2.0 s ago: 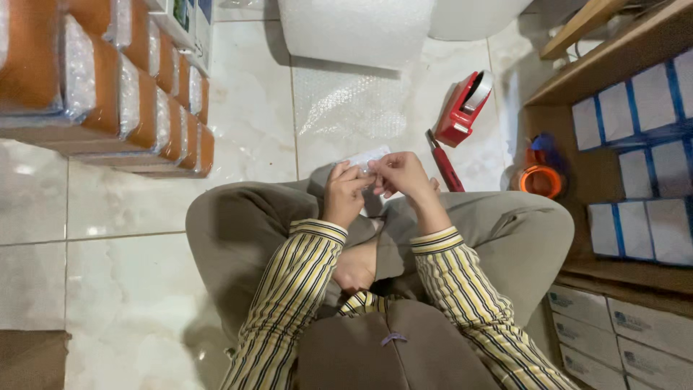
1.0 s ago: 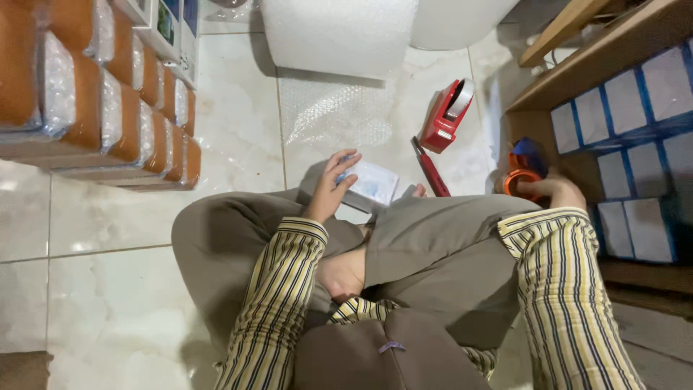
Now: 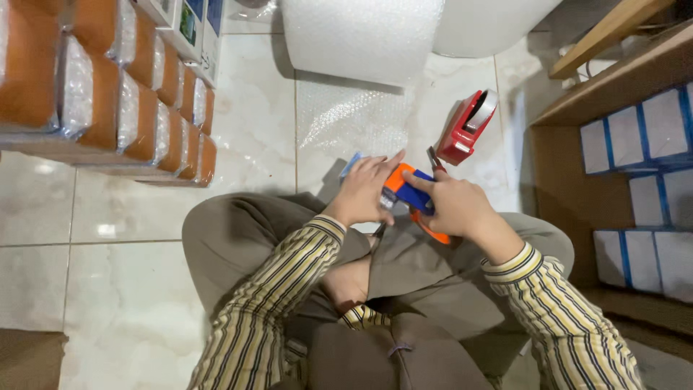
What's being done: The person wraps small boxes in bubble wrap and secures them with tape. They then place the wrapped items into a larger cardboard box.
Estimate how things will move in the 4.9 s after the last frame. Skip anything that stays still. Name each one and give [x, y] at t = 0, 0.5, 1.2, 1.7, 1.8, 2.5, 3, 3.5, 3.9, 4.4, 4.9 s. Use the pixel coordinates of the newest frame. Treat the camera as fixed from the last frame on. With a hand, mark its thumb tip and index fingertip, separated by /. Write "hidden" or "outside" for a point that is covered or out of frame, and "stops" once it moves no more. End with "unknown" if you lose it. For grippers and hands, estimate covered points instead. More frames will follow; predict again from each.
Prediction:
bubble-wrapped water pump box: [374, 182] [330, 166] [338, 163] [339, 172] [335, 173] [337, 178] [335, 180] [316, 177] [332, 169] [351, 181] [361, 186]
orange and blue tape gun: [417, 198] [383, 198] [388, 195] [367, 193] [366, 198] [375, 203] [370, 203] [395, 211] [567, 197] [556, 199] [559, 204]
left hand: [395, 236]/[402, 153] [312, 176]/[319, 134] [327, 175]/[330, 137] [338, 203]/[348, 160] [332, 200]/[341, 161] [334, 205]/[340, 160] [327, 173]/[340, 154] [327, 203]/[327, 161] [315, 167]/[294, 143] [320, 172]/[312, 149] [327, 178]/[322, 155]
right hand: [423, 218]/[407, 177] [393, 221]/[374, 181] [400, 217]/[382, 177] [382, 221]/[366, 174] [381, 224]/[363, 181] [391, 230]/[371, 187] [382, 227]/[362, 191] [404, 217]/[385, 198] [573, 200]/[590, 164] [563, 192]/[584, 166] [479, 175]/[485, 147]

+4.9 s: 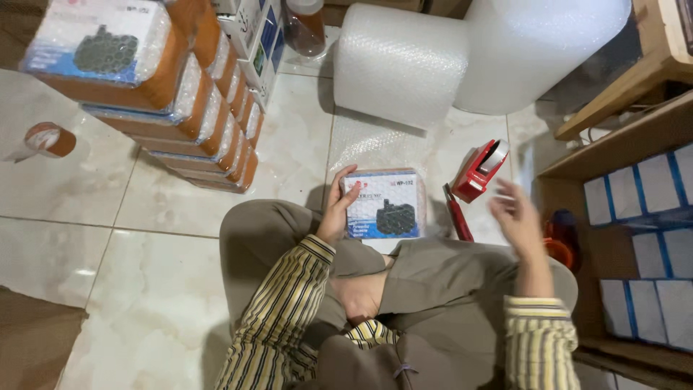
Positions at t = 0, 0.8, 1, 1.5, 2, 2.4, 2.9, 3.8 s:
bubble-wrapped water pump box: [383, 205] [238, 167] [93, 41] outside [101, 28] stops
bubble wrap roll: [400, 67] [400, 67] [400, 67] [400, 67] [400, 67] [400, 67] [407, 89] [405, 35]
bubble wrap sheet: hidden hidden hidden hidden hidden [387, 153] [379, 180] [388, 184]
left hand: [359, 186]/[357, 168] [205, 195]/[154, 202] [29, 72]/outside outside [292, 99]/[218, 79] [380, 186]/[383, 164] [382, 201]/[384, 192] [381, 245]/[384, 242]
right hand: [490, 203]/[496, 180] [352, 243]/[354, 205] [352, 239]/[352, 205] [339, 243]/[341, 212] [390, 227]/[385, 202] [413, 207]/[412, 188] [399, 203]/[398, 189] [390, 247]/[381, 239]

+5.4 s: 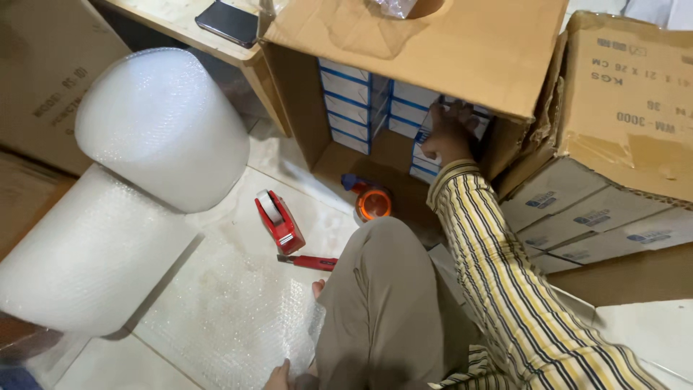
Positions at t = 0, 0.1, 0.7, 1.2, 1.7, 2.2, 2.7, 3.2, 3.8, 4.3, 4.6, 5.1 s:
white and blue water pump box: [435, 132] [420, 142] [187, 333] [186, 341] [187, 336] [192, 333] [184, 339] [202, 361] stops
bubble wrap sheet: hidden [241, 320] [235, 348] [224, 370] [224, 370] [224, 370] [224, 370] [233, 375] [212, 346] [222, 341] [226, 340] [225, 334]
right hand: [434, 159]/[436, 110] [413, 160]/[417, 112] [232, 339]/[173, 327] [217, 345]/[202, 298] [215, 327]/[217, 290] [218, 327]/[217, 291] [259, 348]/[239, 327] [288, 377]/[291, 380] [234, 312]/[225, 311] [231, 311]/[232, 307] [233, 309]/[230, 306] [237, 289]/[234, 286]

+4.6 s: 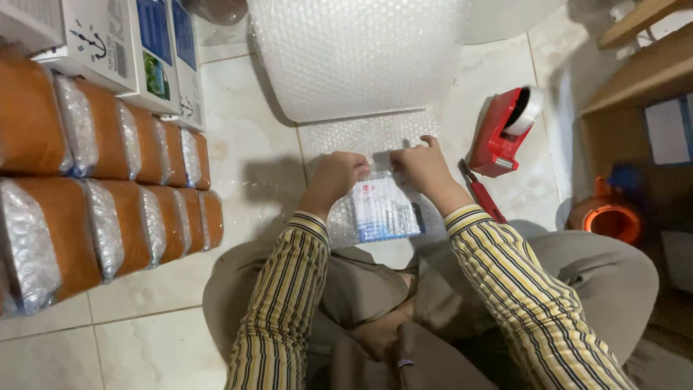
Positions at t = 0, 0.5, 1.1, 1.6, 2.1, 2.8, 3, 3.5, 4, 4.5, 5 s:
red utility knife: [481, 194] [481, 194] [478, 172] [356, 161] [355, 160] [469, 154] [469, 174] [473, 189] [477, 206] stops
bubble wrap sheet: [384, 198] [394, 197] [405, 199] [366, 205] [366, 208] [413, 199] [414, 199] [402, 259] [404, 280] stops
left hand: [368, 169]/[367, 169] [374, 175]/[373, 176] [376, 178]/[361, 151] [369, 180]/[341, 129] [372, 179]/[342, 145] [378, 179]/[349, 150] [379, 171]/[367, 175] [421, 353]/[425, 326] [383, 251]/[352, 198] [380, 241]/[349, 190] [383, 247]/[349, 192]
right hand: [396, 170]/[394, 164] [435, 168]/[438, 164] [482, 195]/[485, 178] [359, 168]/[347, 160] [356, 166]/[350, 160] [480, 160]/[480, 147] [476, 197]/[477, 171] [423, 190]/[425, 171] [398, 252]/[407, 197] [398, 242]/[411, 184] [393, 253]/[414, 183]

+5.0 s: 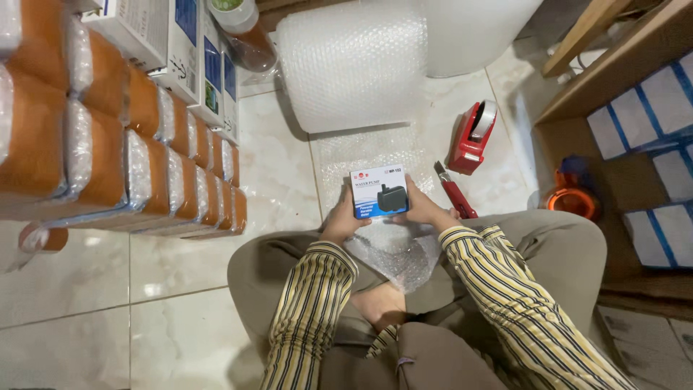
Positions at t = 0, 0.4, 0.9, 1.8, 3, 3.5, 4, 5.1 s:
white and blue water pump box: [379, 192] [378, 189] [378, 189] [373, 193] [377, 223] [379, 227] [380, 196] [382, 203]
bubble wrap sheet: [394, 247] [391, 238] [385, 207] [371, 202] [370, 215] [381, 217] [385, 195] [366, 208]
left hand: [375, 223]/[348, 181] [389, 326]/[390, 267] [375, 198]/[373, 195] [365, 169]/[365, 172] [347, 164]/[355, 158] [381, 195]/[383, 188] [379, 168]/[376, 169] [314, 209]/[325, 208]
right hand: [384, 225]/[400, 173] [413, 326]/[393, 265] [403, 194]/[397, 196] [370, 175]/[372, 170] [372, 206]/[375, 200] [372, 207]/[377, 202] [370, 192]/[372, 179] [395, 202]/[393, 207]

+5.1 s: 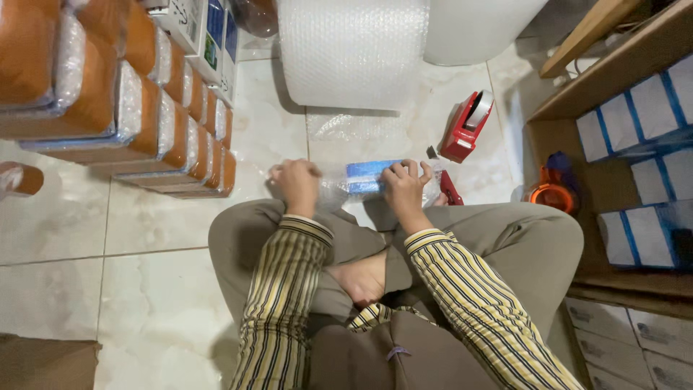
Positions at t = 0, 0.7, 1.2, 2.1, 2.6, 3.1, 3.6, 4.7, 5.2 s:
white and blue water pump box: [375, 177] [384, 175] [384, 174] [366, 174] [369, 174] [375, 175] [358, 161] [363, 182] [364, 180]
bubble wrap sheet: [357, 182] [378, 181] [379, 178] [372, 179] [373, 181] [373, 181] [356, 156] [364, 177] [365, 177]
left hand: [306, 176]/[318, 176] [371, 182]/[379, 181] [372, 181]/[381, 181] [371, 180]/[370, 183] [372, 184]/[362, 174] [358, 172]/[353, 163] [313, 167]/[295, 149] [366, 175]/[357, 176] [356, 164]/[360, 160]
right hand: [388, 177]/[385, 182] [438, 159]/[429, 156] [473, 133]/[470, 137] [369, 168]/[374, 176] [375, 169]/[381, 174] [375, 188]/[382, 182] [369, 175]/[395, 134] [375, 166]/[377, 167] [375, 165]/[373, 161]

